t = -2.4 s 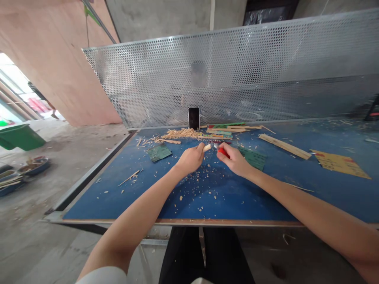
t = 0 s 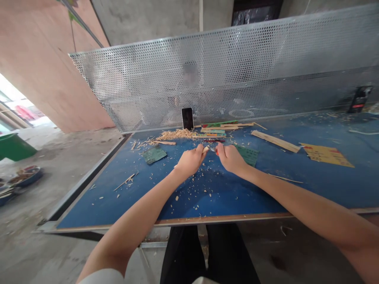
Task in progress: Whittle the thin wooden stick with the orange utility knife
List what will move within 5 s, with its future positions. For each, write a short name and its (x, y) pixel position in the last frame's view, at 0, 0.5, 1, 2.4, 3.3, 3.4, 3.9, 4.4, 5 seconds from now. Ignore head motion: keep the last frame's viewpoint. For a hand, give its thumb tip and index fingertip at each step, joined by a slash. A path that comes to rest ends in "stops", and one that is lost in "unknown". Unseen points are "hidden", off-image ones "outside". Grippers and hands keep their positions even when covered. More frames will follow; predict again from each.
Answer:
thin wooden stick: (198, 154) (200, 155) (212, 166) (183, 158) (185, 157) (186, 157) (182, 158) (182, 161) (183, 162)
orange utility knife: (217, 151) (219, 152) (232, 139) (216, 152) (215, 154) (214, 154) (214, 158) (202, 165) (201, 166)
left hand: (206, 152)/(202, 154) (207, 152)/(203, 154) (230, 168)/(220, 169) (192, 152)/(192, 153) (193, 153)/(190, 163) (192, 153)/(186, 165) (188, 159)/(189, 164) (188, 165)/(188, 167) (188, 166)/(187, 168)
right hand: (217, 144)/(221, 158) (219, 145)/(219, 159) (231, 132)/(231, 141) (213, 148)/(219, 158) (212, 149)/(219, 160) (212, 149)/(219, 160) (208, 160)/(211, 159) (200, 167)/(206, 164) (197, 169)/(204, 166)

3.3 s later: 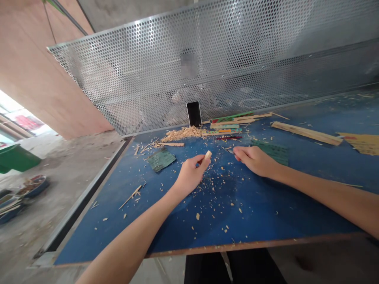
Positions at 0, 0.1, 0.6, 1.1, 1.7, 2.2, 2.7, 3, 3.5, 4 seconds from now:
orange utility knife: (237, 155) (237, 155) (236, 160) (222, 169) (220, 171) stops
left hand: (212, 157)/(208, 169) (211, 157)/(204, 172) (204, 164)/(206, 170) (203, 170)/(204, 172) (203, 171)/(203, 174) (203, 171)/(203, 174) (202, 171)/(202, 174) (201, 171)/(202, 174) (201, 171)/(202, 175) (198, 172)/(201, 174)
right hand: (234, 150)/(242, 162) (233, 150)/(242, 162) (229, 163)/(232, 162) (220, 173)/(226, 168) (216, 175)/(223, 169) stops

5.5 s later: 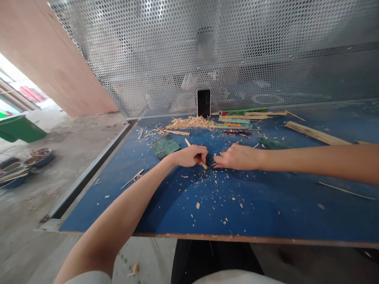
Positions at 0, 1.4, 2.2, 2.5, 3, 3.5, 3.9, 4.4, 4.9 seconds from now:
thin wooden stick: (198, 157) (198, 155) (197, 156) (198, 157) (198, 157) (212, 162) (210, 162) (207, 163) (207, 163)
orange utility knife: (219, 163) (219, 163) (218, 164) (221, 163) (245, 162) (259, 159) (257, 160) (255, 161) (253, 164)
left hand: (198, 162)/(201, 164) (199, 162)/(200, 164) (199, 162)/(201, 164) (199, 162)/(201, 164) (209, 156)/(209, 161) (222, 163)/(226, 166) (222, 163)/(226, 165) (222, 163)/(225, 166) (221, 168)/(224, 173)
right hand: (216, 167)/(222, 161) (216, 167)/(221, 161) (216, 167)/(221, 162) (220, 166)/(226, 162) (245, 166)/(251, 168) (252, 162)/(256, 166) (250, 164)/(255, 168) (249, 165)/(254, 169) (247, 169)/(248, 166)

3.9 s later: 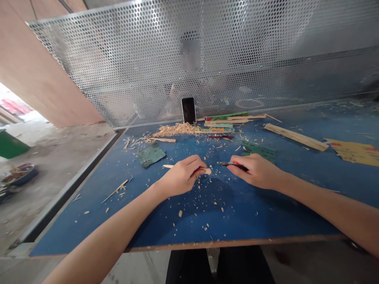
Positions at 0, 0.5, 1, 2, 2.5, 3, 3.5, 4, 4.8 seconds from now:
orange utility knife: (235, 164) (234, 165) (233, 168) (221, 177) (222, 177) (221, 178) (218, 178) (218, 178) (217, 182)
left hand: (203, 170)/(207, 171) (202, 170)/(207, 172) (203, 174)/(206, 179) (198, 175)/(203, 180) (197, 175)/(201, 181) (197, 178)/(199, 183) (197, 180)/(197, 184) (199, 182)/(197, 184) (194, 180)/(195, 184)
right hand: (229, 168)/(235, 172) (228, 169)/(235, 173) (227, 173)/(229, 170) (218, 181)/(230, 181) (219, 181)/(229, 178) (216, 183)/(223, 178) (214, 184)/(222, 177) (213, 183)/(221, 176) (215, 185)/(221, 180)

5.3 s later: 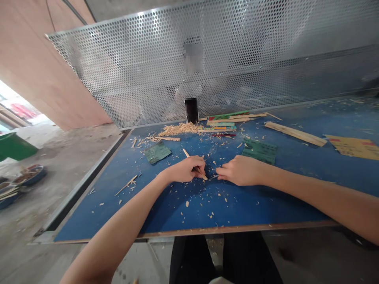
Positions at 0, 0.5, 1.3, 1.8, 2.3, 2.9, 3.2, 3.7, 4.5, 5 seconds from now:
thin wooden stick: (196, 166) (197, 166) (196, 165) (196, 166) (196, 165) (192, 166) (192, 166) (197, 172) (202, 151) (203, 152)
orange utility knife: (221, 174) (227, 176) (222, 173) (221, 173) (220, 173) (222, 171) (223, 170) (222, 170) (219, 139) (221, 143)
left hand: (199, 174)/(199, 176) (203, 175)/(199, 176) (199, 172)/(202, 176) (201, 173)/(201, 177) (205, 173)/(202, 175) (176, 148)/(179, 148) (185, 149)/(181, 151) (191, 151)/(187, 153) (210, 131)/(205, 128) (213, 130)/(209, 127)
right hand: (220, 177)/(224, 175) (225, 177)/(231, 177) (219, 176)/(224, 173) (219, 175)/(222, 174) (220, 176)/(223, 173) (221, 173)/(221, 172) (221, 174)/(225, 173) (221, 173)/(223, 173) (214, 143)/(219, 142) (219, 145)/(225, 151)

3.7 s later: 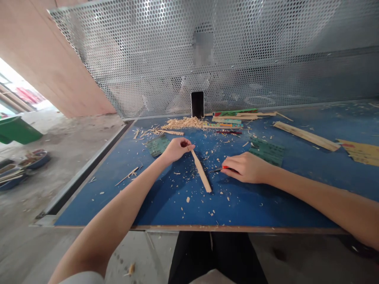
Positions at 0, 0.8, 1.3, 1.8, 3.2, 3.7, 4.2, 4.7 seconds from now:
thin wooden stick: (200, 168) (209, 146) (210, 147) (210, 144) (211, 141) (208, 143) (215, 145) (216, 145)
orange utility knife: (226, 167) (226, 135) (228, 139) (227, 143) (225, 150) (224, 157) (233, 143) (232, 131)
left hand: (195, 146)/(190, 148) (218, 126)/(212, 122) (221, 125)/(217, 122) (217, 123)/(211, 120) (215, 120)/(209, 118) (216, 122)/(207, 119) (228, 123)/(216, 120) (230, 123)/(217, 121)
right hand: (224, 171)/(226, 171) (221, 139)/(224, 139) (225, 142)/(230, 148) (223, 147)/(229, 151) (222, 150)/(230, 154) (221, 158)/(229, 160) (229, 145)/(234, 150) (229, 134)/(230, 140)

